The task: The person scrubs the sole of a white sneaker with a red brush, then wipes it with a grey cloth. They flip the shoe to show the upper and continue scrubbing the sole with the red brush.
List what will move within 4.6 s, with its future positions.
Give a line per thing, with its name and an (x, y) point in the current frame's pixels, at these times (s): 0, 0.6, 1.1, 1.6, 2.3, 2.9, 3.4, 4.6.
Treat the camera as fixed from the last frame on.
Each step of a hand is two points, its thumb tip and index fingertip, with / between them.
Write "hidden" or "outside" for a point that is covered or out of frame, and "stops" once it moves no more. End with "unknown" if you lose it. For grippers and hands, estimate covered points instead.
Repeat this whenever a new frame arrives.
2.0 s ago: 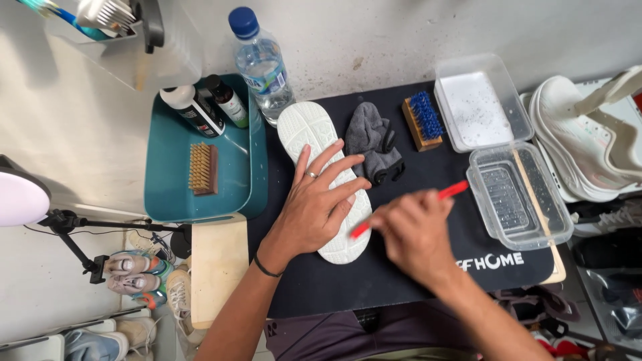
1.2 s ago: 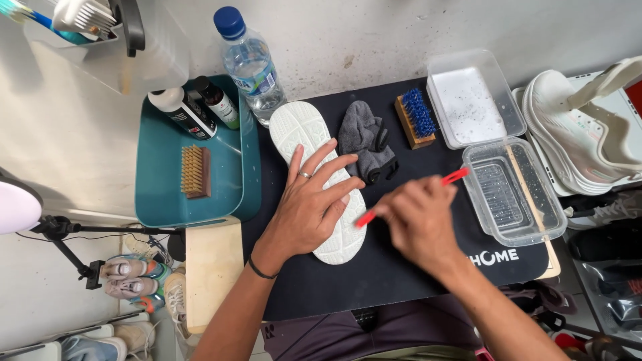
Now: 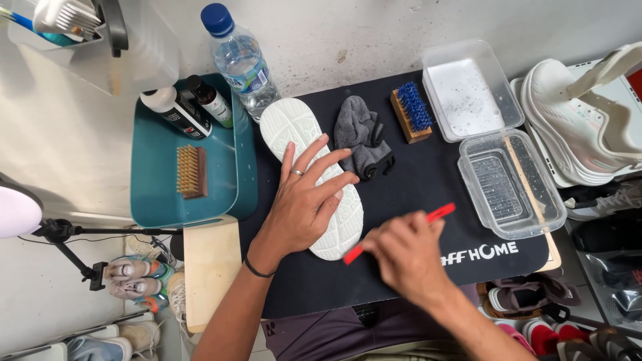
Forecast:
white sneaker: (312, 178) (314, 177) (314, 178) (314, 179) (312, 180) (300, 183) (306, 181) (311, 180)
red brush: (399, 231) (417, 192) (418, 189) (415, 192) (417, 188) (391, 211) (397, 213) (391, 226)
right hand: (362, 239)/(375, 242) (381, 193)/(387, 198) (384, 193)/(387, 197) (380, 197)/(385, 199) (402, 197)/(401, 188) (382, 216)/(378, 202) (407, 209)/(381, 210) (384, 224)/(357, 222)

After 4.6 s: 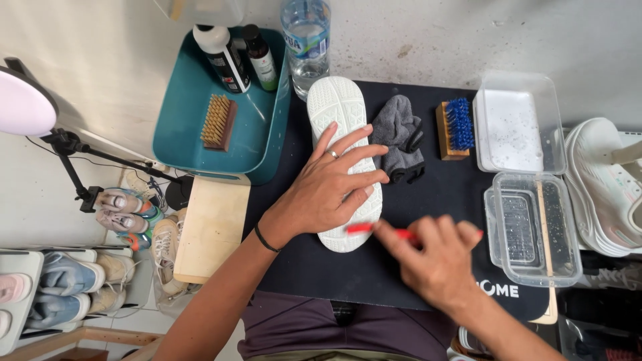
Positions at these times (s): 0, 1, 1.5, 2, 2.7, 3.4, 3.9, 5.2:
red brush: (409, 234) (406, 246) (412, 241) (408, 245) (414, 246) (415, 239) (408, 243) (419, 222)
left hand: (366, 185)/(384, 184) (371, 187)/(388, 186) (372, 187)/(389, 186) (370, 186)/(389, 185) (372, 186)/(389, 186) (371, 187)/(389, 185) (373, 186)/(391, 186) (379, 189)/(390, 185)
right hand: (402, 230)/(376, 220) (384, 246)/(377, 239) (387, 242)/(382, 236) (388, 246)/(380, 240) (392, 246)/(387, 242) (402, 237)/(390, 231) (390, 241)/(380, 232) (396, 233)/(390, 223)

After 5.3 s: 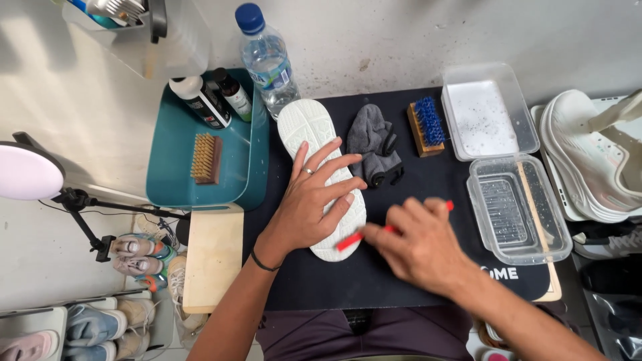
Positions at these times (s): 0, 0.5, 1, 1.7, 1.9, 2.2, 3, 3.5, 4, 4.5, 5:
red brush: (394, 226) (410, 219) (485, 147) (476, 133) (482, 137) stops
grey cloth: (374, 145) (374, 145) (374, 145) (374, 145) (374, 145) (363, 137) (362, 225) (351, 245) (355, 249) (361, 251) (363, 252)
left hand: (353, 197)/(364, 192) (354, 198)/(365, 192) (357, 194)/(370, 186) (352, 197)/(366, 187) (345, 197)/(361, 186) (343, 195)/(359, 186) (338, 189)/(357, 187) stops
right hand: (372, 237)/(366, 233) (389, 228)/(381, 221) (505, 159)/(499, 147) (475, 121)/(481, 116) (391, 117)/(392, 124) (355, 144)/(371, 118) (354, 236)/(350, 221) (350, 256)/(331, 252) (361, 258)/(341, 262) (346, 256)/(353, 236) (349, 244)/(348, 237)

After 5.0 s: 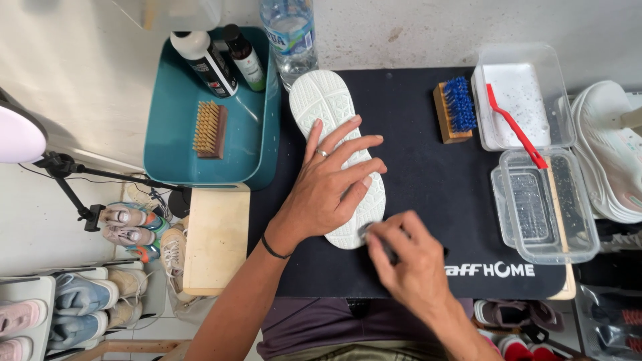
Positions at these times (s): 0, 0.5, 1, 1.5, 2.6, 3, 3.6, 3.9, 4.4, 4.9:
white sneaker: (337, 159) (337, 159) (339, 159) (339, 159) (341, 157) (341, 159) (358, 157) (359, 153) stops
grey cloth: (384, 245) (430, 225) (356, 253) (364, 263) (428, 238) (414, 220) (414, 215) (414, 215) (416, 207) (422, 202)
left hand: (360, 178)/(382, 176) (363, 176)/(383, 175) (362, 176)/(384, 176) (359, 175)/(385, 176) (363, 172)/(389, 169) (362, 173)/(388, 168) (371, 166)/(399, 141) (373, 177)/(321, 121) (379, 177)/(325, 117) (381, 177)/(328, 117)
right hand: (369, 236)/(369, 228) (429, 234)/(449, 198) (360, 266)/(359, 252) (356, 264)/(371, 267) (438, 239)/(418, 227) (404, 217)/(417, 202) (396, 220)/(384, 208) (398, 209)/(400, 199) (393, 211)/(390, 203) (390, 207)/(388, 202)

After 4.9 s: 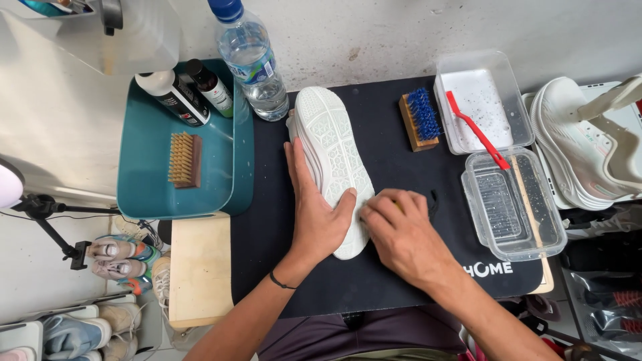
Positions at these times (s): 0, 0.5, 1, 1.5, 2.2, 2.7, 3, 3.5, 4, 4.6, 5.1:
grey cloth: (394, 212) (399, 215) (394, 214) hidden hidden hidden hidden (411, 216) (404, 219) (390, 220) (389, 223)
right hand: (364, 220)/(362, 215) (367, 216)/(365, 208) (379, 208)/(376, 204) (373, 214)/(372, 210) (364, 223)/(364, 219) (362, 227)/(360, 224) (363, 228)/(361, 224) (409, 208)/(406, 207) (391, 209)/(393, 204) (373, 220)/(374, 218) (372, 220)/(371, 213)

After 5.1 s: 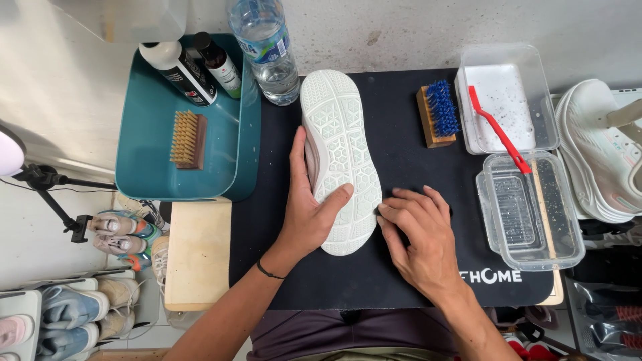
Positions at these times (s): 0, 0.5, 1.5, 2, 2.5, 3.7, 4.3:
grey cloth: (397, 223) (420, 202) (402, 214) (401, 220) (416, 207) (423, 179) (410, 221)
left hand: (351, 189)/(303, 126) (357, 187)/(309, 124) (359, 189)/(313, 126) (360, 187)/(316, 126) (358, 186)/(315, 125) (346, 181)/(304, 130) (341, 180)/(303, 134)
right hand: (379, 218)/(379, 211) (389, 210)/(382, 208) (388, 223)/(380, 217) (383, 216)/(389, 211) (373, 221)/(369, 217) (369, 197)/(359, 197) (355, 230)/(352, 230)

